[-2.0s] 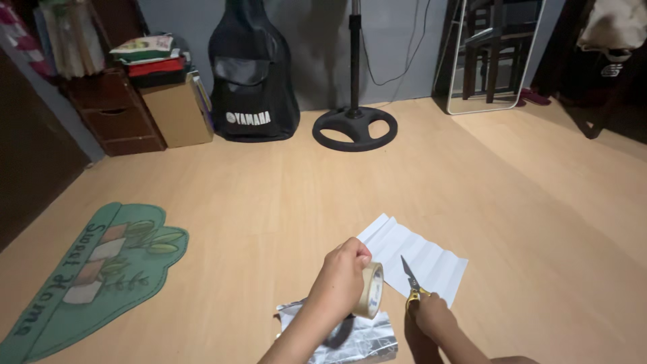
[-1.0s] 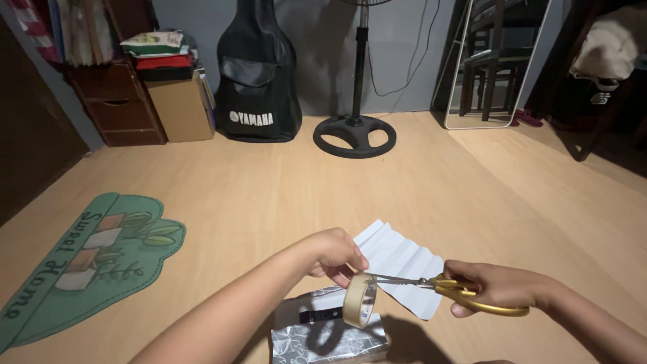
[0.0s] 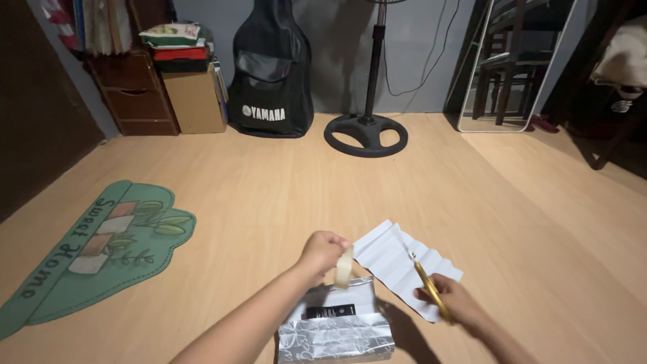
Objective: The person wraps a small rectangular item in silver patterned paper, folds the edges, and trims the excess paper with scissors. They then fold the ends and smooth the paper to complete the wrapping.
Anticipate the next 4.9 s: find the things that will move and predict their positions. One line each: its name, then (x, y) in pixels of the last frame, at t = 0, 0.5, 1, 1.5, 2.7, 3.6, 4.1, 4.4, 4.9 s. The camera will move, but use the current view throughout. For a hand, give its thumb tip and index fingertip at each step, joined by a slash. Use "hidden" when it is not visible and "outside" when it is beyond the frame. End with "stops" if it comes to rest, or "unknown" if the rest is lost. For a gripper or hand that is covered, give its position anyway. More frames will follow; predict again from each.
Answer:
roll of clear tape: (345, 267) (396, 283) (394, 291) (401, 297) stops
box in silver patterned wrapping paper: (334, 325) (334, 325) (341, 321) (337, 330) (330, 338) stops
left hand: (347, 243)/(349, 247) (350, 250)/(350, 243) (318, 284)/(325, 252) (331, 300)/(342, 271) outside/(334, 303) outside/(341, 315) stops
right hand: (411, 291)/(419, 294) (412, 282)/(412, 287) (392, 297)/(397, 297) outside/(346, 312) outside/(346, 323) (353, 314)/(344, 310) (350, 308)/(347, 318) (349, 309)/(347, 321) (355, 309)/(354, 316)

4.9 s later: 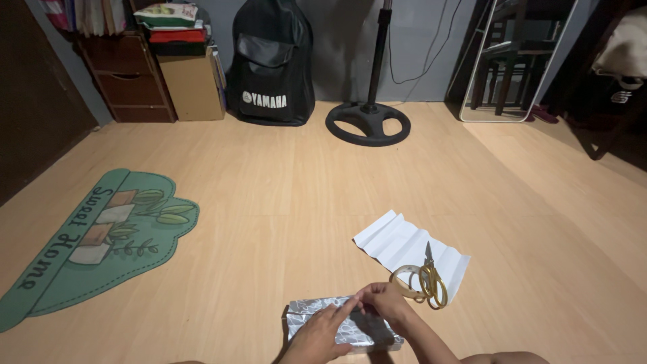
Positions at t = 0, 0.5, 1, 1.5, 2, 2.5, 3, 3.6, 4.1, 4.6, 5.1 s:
left hand: (350, 351)/(352, 296) (348, 353)/(345, 311) (350, 352)/(354, 312) (359, 321)/(344, 311) (350, 311)/(347, 306) (340, 315)/(345, 304) (341, 317)/(345, 308) (346, 311)/(343, 308) (346, 312)/(342, 307) (345, 317)/(343, 308) (364, 354)/(348, 307)
right hand: (363, 293)/(361, 299) (376, 291)/(374, 296) (373, 294)/(371, 298) (364, 297)/(361, 301) (360, 306)/(359, 307) (368, 299)/(361, 309) (356, 310)/(359, 316) (358, 311)/(360, 319) (366, 308)/(363, 320) (366, 310)/(365, 316) (357, 310)/(359, 319)

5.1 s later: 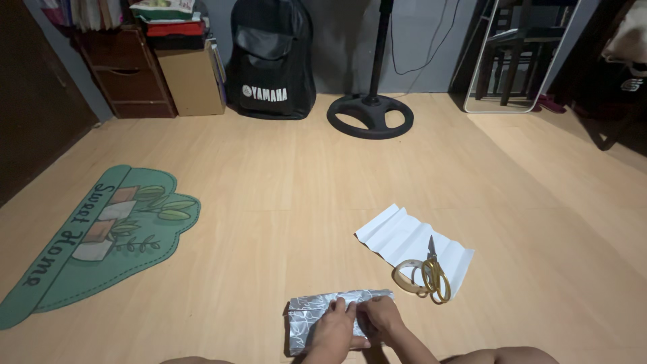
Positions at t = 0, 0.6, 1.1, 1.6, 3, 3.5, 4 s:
left hand: (367, 349)/(351, 303) (367, 348)/(351, 303) (368, 346)/(350, 303) (366, 344)/(357, 303) (367, 349)/(352, 296) (294, 292)/(294, 294) (308, 304)/(312, 304)
right hand: (360, 306)/(363, 314) (363, 306)/(366, 314) (361, 306)/(371, 316) (388, 294)/(392, 301) (378, 290)/(382, 300) (331, 330)/(337, 300) (332, 332)/(336, 305)

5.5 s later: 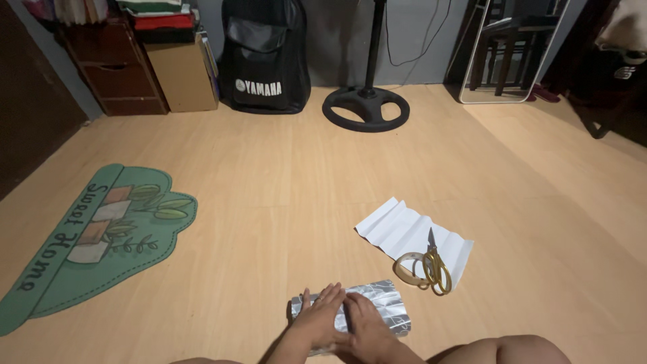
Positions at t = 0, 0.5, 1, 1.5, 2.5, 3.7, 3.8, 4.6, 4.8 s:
box in silver patterned wrapping paper: (351, 314) (353, 302) (352, 303) (354, 291) (359, 279) (357, 274) (358, 275) (356, 277) (350, 284)
left hand: (351, 347)/(339, 290) (361, 324)/(331, 292) (332, 309)/(333, 300) (323, 293)/(333, 286) (332, 283)/(333, 280) (326, 275)/(328, 259) (326, 276)/(328, 259) (328, 290)/(319, 268) (328, 293)/(323, 274)
right hand: (336, 347)/(345, 297) (370, 316)/(372, 291) (379, 312)/(374, 305) (386, 294)/(374, 288) (387, 285)/(380, 272) (380, 277)/(377, 264) (381, 276)/(377, 264) (392, 264)/(382, 266) (382, 281)/(372, 283)

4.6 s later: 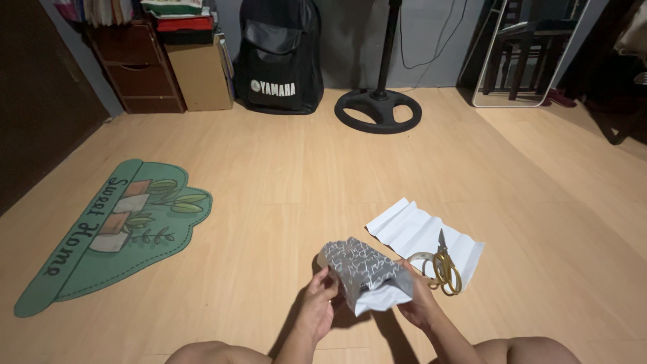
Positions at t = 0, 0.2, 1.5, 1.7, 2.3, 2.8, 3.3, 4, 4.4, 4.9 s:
box in silver patterned wrapping paper: (365, 275) (358, 282) (349, 279) (348, 276) (356, 274) (364, 275) (381, 269) (380, 277) (387, 257) (386, 260)
left hand: (337, 287)/(329, 266) (336, 291)/(332, 272) (343, 291)/(345, 301) (342, 284)/(344, 300) (337, 293)/(343, 296) (337, 278)/(334, 279) (357, 285)/(348, 269) (367, 270)/(358, 241) (381, 279)/(372, 243) (380, 279)/(379, 246)
right hand: (401, 263)/(391, 265) (391, 280)/(380, 282) (375, 285)/(366, 294) (380, 278)/(371, 291) (387, 289)/(388, 289) (390, 284)/(381, 267) (408, 280)/(395, 256) (411, 244)/(405, 240) (406, 245)/(418, 226) (404, 249)/(409, 252)

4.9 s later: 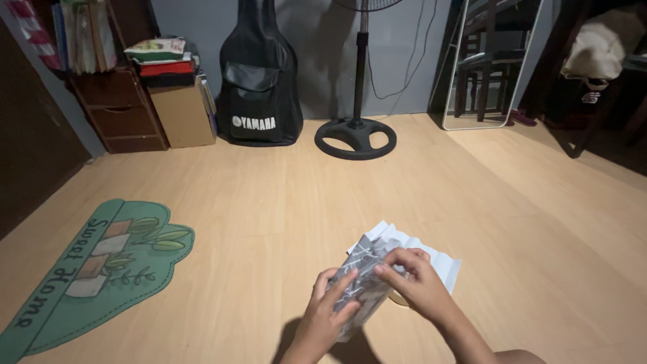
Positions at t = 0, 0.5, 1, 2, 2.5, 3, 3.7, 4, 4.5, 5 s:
box in silver patterned wrapping paper: (364, 284) (384, 310) (382, 324) (351, 303) (352, 307) (357, 307) (357, 312) (358, 315) (347, 314) (347, 301)
left hand: (360, 304)/(356, 271) (367, 319)/(364, 284) (362, 318)/(365, 287) (343, 308)/(320, 277) (343, 313)/(328, 282) (345, 314)/(331, 283) (345, 318)/(334, 288) (347, 322)/(343, 299) (328, 303)/(314, 288) (348, 325)/(338, 296)
right hand: (381, 272)/(386, 274) (389, 265)/(369, 258) (384, 280)/(368, 279) (370, 288)/(368, 273) (360, 305)/(366, 268) (372, 295)/(371, 248) (368, 308)/(372, 264) (371, 304)/(365, 271) (362, 304)/(378, 288) (367, 317)/(363, 283)

